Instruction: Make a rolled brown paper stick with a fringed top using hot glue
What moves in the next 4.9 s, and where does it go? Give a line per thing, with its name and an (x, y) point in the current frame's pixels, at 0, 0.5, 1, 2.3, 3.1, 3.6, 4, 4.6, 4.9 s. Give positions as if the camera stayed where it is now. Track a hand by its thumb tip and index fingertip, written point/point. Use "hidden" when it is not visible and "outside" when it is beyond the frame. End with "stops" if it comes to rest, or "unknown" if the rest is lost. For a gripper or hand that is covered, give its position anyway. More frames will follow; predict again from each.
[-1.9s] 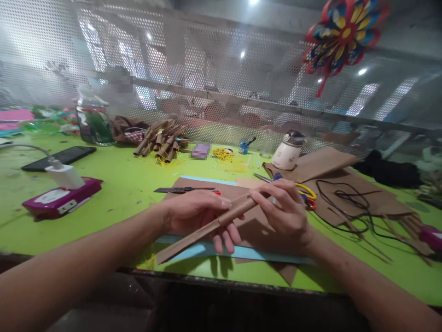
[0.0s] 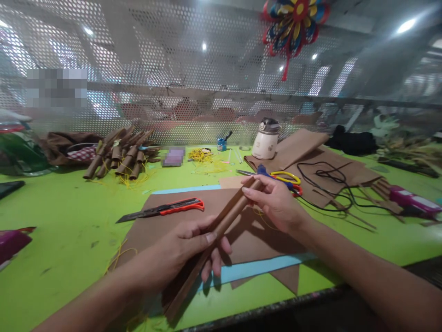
rolled brown paper stick: (215, 237) (214, 232) (193, 208) (195, 208) (195, 210) (196, 211) (196, 215) (198, 218) (198, 218)
blue hot glue gun: (263, 172) (263, 172) hidden (241, 205) (244, 196) (250, 191) (256, 181) (267, 169) (268, 168)
left hand: (225, 233)/(233, 248) (220, 232)/(228, 245) (200, 207)/(209, 205) (201, 208)/(210, 196) (204, 209)/(213, 207) (205, 209)/(211, 210) (207, 211)/(214, 211) (207, 214)/(213, 222) (207, 216)/(214, 223)
right hand: (244, 190)/(243, 183) (259, 170)/(250, 177) unknown

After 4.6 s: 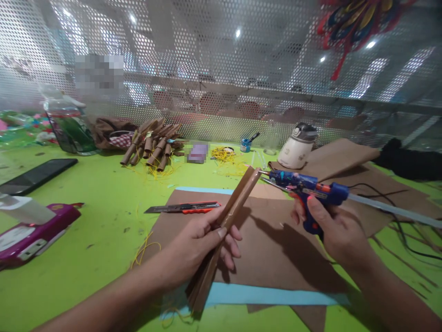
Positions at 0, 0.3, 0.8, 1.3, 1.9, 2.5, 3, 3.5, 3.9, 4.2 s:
blue hot glue gun: (309, 191) (310, 191) (306, 199) (317, 192) (301, 206) (304, 203) (285, 232) (305, 207) (287, 237) (297, 224)
right hand: (307, 202)/(304, 219) (308, 202)/(305, 219) (301, 212)/(298, 230) (311, 204)/(309, 220) (298, 222)/(296, 236) (300, 218)/(299, 234) (283, 249)/(283, 258) (298, 221)/(299, 225) (283, 254)/(281, 246) (287, 242)/(287, 240)

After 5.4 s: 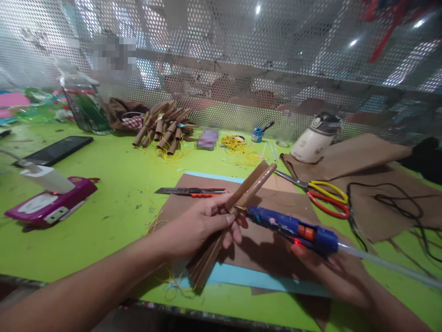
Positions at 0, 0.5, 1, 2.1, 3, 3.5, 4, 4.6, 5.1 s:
blue hot glue gun: hidden hidden hidden (289, 232) (290, 227) (293, 224) (288, 224) (285, 225) (294, 219)
left hand: (243, 218)/(248, 219) (242, 216)/(248, 217) (242, 217)/(250, 204) (241, 218)/(249, 213) (243, 219)/(251, 210) (239, 217)/(248, 202) (240, 219)/(249, 204) (241, 219)/(249, 207) (241, 215)/(247, 220)

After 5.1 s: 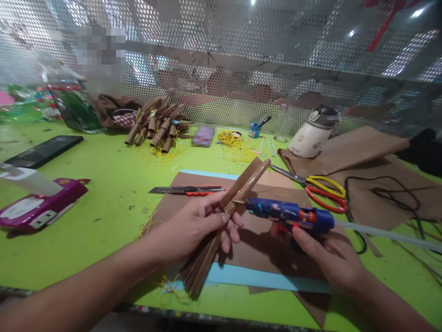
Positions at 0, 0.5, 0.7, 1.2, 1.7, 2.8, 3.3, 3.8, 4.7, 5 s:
blue hot glue gun: (292, 216) (288, 223) (291, 221) (290, 220) (301, 206) (313, 199) (297, 214) (307, 198) (313, 200) (310, 202)
right hand: (290, 232)/(274, 229) (284, 243)/(269, 238) (288, 239)/(272, 235) (288, 238)/(274, 236) (297, 219)/(285, 219) (306, 213)/(297, 219) (295, 229)/(285, 231) (301, 214)/(294, 211) (310, 212)/(303, 202) (308, 213)/(298, 213)

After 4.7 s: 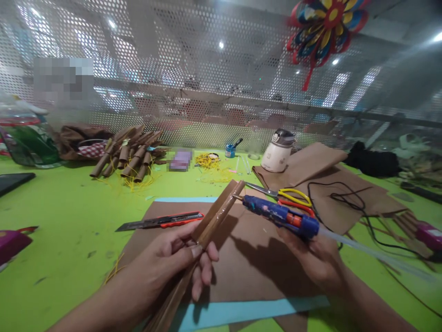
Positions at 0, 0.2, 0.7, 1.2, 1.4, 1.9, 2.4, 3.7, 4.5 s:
rolled brown paper stick: (199, 248) (199, 248) (199, 247) (202, 251) (201, 251) (202, 248) (199, 250) (190, 244) (180, 307)
blue hot glue gun: (282, 217) (280, 220) (284, 210) (288, 202) (287, 204) (286, 201) (282, 206) (274, 260) (274, 260)
left hand: (209, 244)/(217, 255) (210, 245)/(217, 256) (209, 247)/(217, 253) (213, 251)/(220, 260) (213, 250)/(219, 259) (216, 253)/(216, 257) (211, 248)/(216, 257) (192, 256)/(220, 227) (187, 320)/(214, 297)
right hand: (281, 230)/(275, 220) (278, 231)/(271, 233) unknown

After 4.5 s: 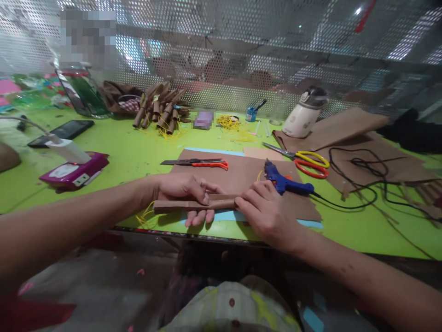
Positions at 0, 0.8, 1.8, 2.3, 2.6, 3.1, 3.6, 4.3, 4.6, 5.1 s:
rolled brown paper stick: (207, 203) (207, 203) (215, 201) (215, 200) (216, 200) (215, 198) (215, 197) (215, 197) (217, 196) (217, 194)
blue hot glue gun: (282, 183) (282, 183) (282, 183) (282, 183) (282, 183) (282, 183) (282, 183) (282, 183) (276, 182) (301, 187)
left hand: (213, 204)/(230, 202) (207, 198)/(218, 192) (214, 204)/(215, 207) (218, 199)/(216, 203) (221, 198)/(216, 201) (220, 191)/(214, 196) (220, 190)/(216, 195) (219, 188)/(220, 187) (219, 188)/(220, 183) (222, 185)/(227, 175)
right hand: (242, 208)/(237, 206) (236, 207)/(235, 209) (240, 201)/(237, 205) (248, 197)/(249, 202) (247, 198)/(248, 203) (246, 194)/(248, 199) (247, 192)/(243, 185) (245, 189)/(245, 195) (267, 171)/(264, 174) (252, 186)/(252, 190)

